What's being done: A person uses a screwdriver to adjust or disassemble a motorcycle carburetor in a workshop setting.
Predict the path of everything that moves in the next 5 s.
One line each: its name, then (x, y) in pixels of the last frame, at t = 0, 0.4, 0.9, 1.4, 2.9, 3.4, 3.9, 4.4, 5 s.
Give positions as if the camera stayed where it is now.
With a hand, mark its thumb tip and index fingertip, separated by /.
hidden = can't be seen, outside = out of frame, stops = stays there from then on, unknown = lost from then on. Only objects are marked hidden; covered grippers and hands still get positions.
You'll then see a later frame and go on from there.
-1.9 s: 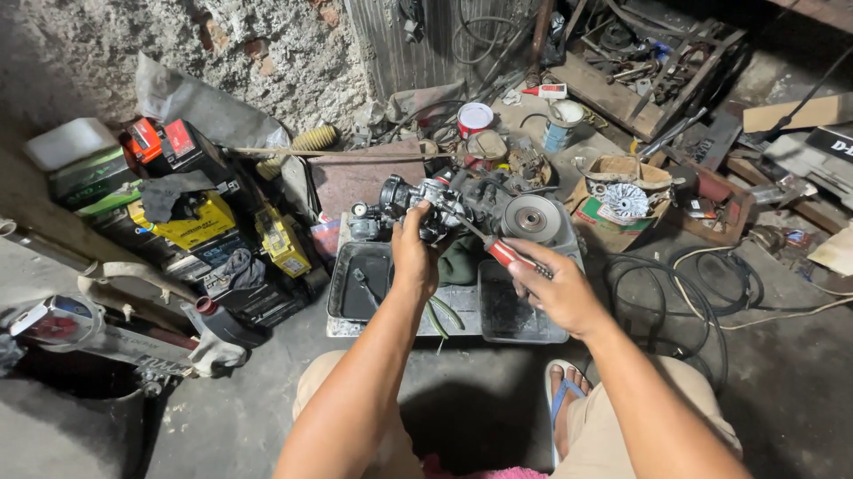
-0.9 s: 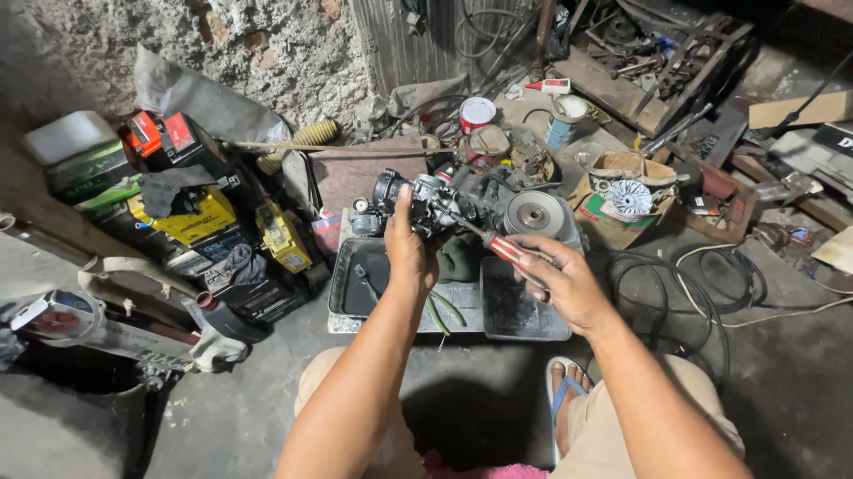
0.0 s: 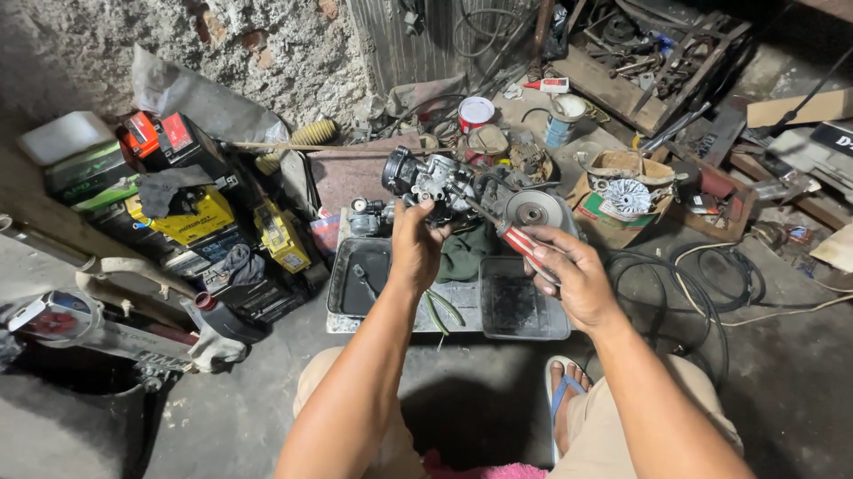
silver and black carburetor: (429, 184) (439, 177) (443, 176) (419, 189) (417, 202) (432, 210) stops
screwdriver with stars-and-stripes handle: (510, 236) (521, 230) (526, 228) (510, 245) (498, 242) (517, 248) (516, 242) (528, 236) (525, 234)
left hand: (429, 203)/(420, 197) (412, 225)/(422, 197) (414, 198)/(431, 191) (374, 190)/(406, 185) (433, 200)/(413, 205) (430, 195)/(420, 200) (443, 207)/(425, 219) stops
right hand: (537, 249)/(524, 228) (548, 244)/(537, 223) (553, 243)/(543, 222) (532, 255)/(519, 233) (505, 263)/(499, 234) (533, 257)/(517, 233) (525, 257)/(518, 229) (559, 228)/(541, 221) (553, 237)/(552, 222)

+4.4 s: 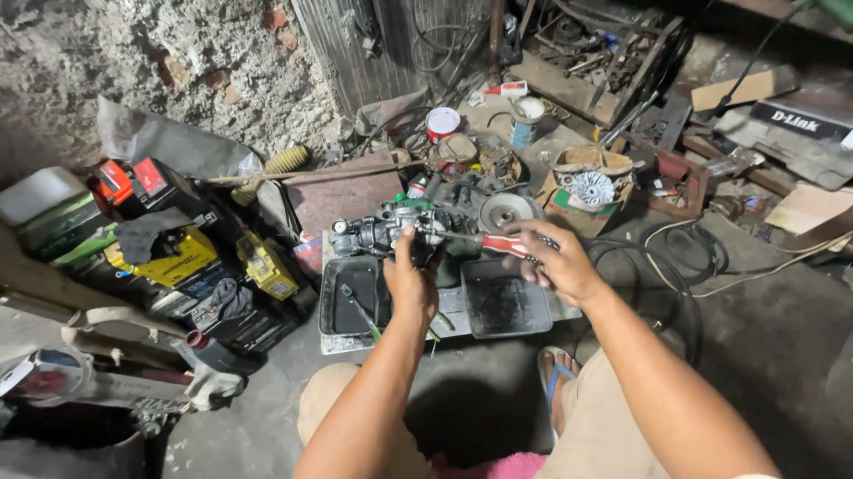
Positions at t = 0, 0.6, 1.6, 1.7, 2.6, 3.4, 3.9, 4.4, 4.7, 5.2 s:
right hand: (522, 233)/(507, 227) (518, 241)/(516, 227) (523, 237)/(512, 240) (516, 240)/(510, 237) (513, 252)/(504, 248) (518, 243)/(512, 250) (525, 249)/(518, 241) (515, 253)/(510, 254) (519, 248)/(514, 235) (519, 252)/(516, 242)

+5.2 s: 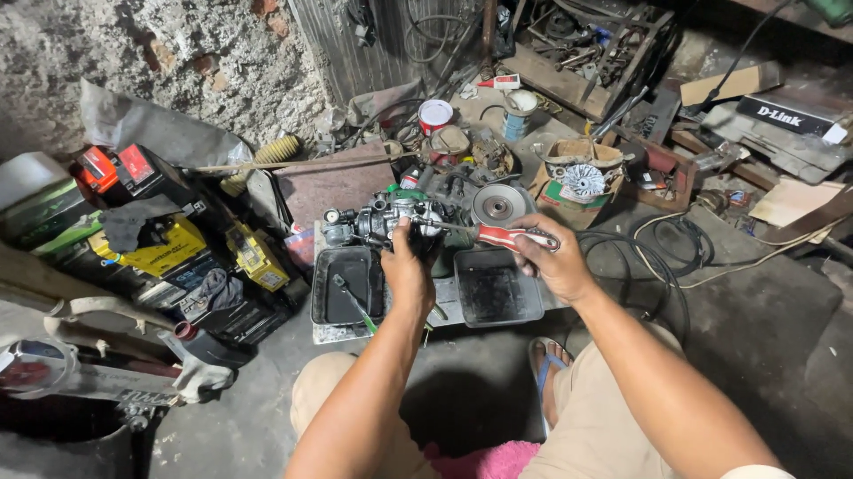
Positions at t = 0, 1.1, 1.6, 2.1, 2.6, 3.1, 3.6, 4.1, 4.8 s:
right hand: (513, 237)/(509, 228) (532, 217)/(518, 220) (522, 222)/(509, 221) (520, 226)/(514, 224) (522, 222)/(516, 218) (519, 223)/(518, 211) (511, 231)/(511, 220) stops

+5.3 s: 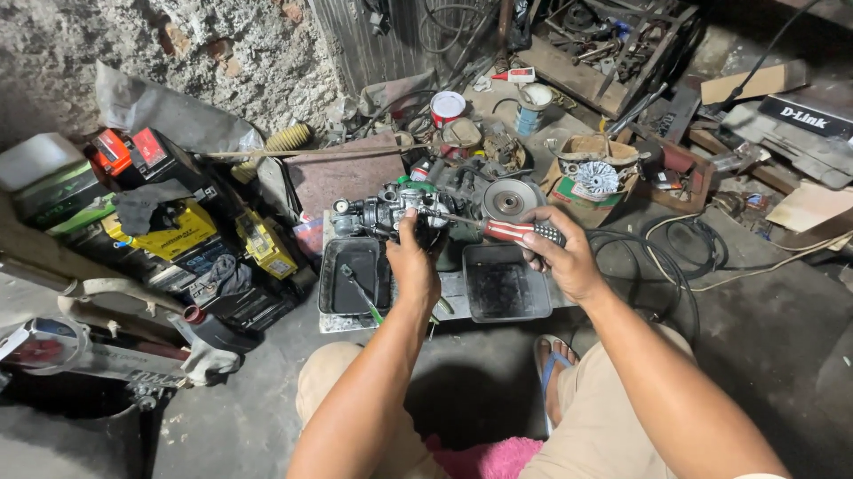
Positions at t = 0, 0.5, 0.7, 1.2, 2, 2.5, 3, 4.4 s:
right hand: (524, 233)/(522, 218) (530, 228)/(523, 222) (518, 233)/(520, 217) (539, 216)/(524, 221) (533, 218)/(524, 220) (543, 213)/(524, 219) (531, 216)/(524, 212) (524, 213)/(521, 208)

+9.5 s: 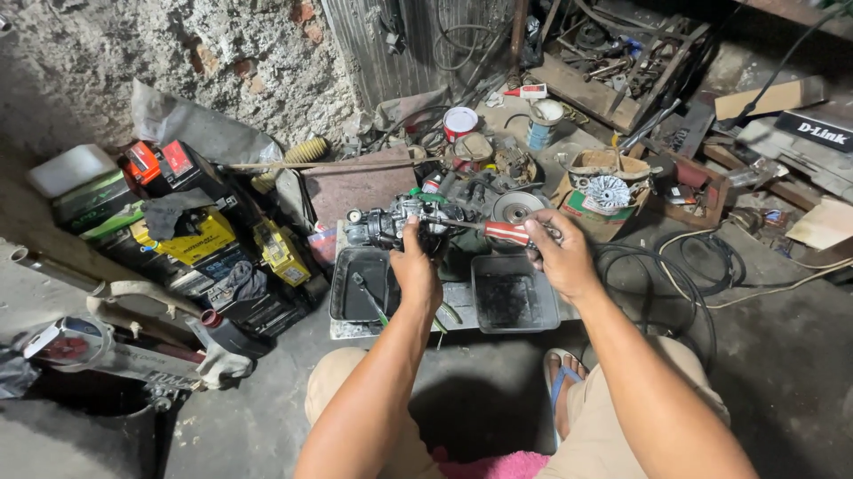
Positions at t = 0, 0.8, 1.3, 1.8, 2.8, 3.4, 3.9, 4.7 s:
right hand: (528, 223)/(524, 218) (521, 226)/(523, 215) (528, 221)/(527, 211) (528, 223)/(522, 218) (519, 229)/(521, 221) (518, 228)/(522, 216) (523, 225)/(523, 213) (510, 235)/(516, 218)

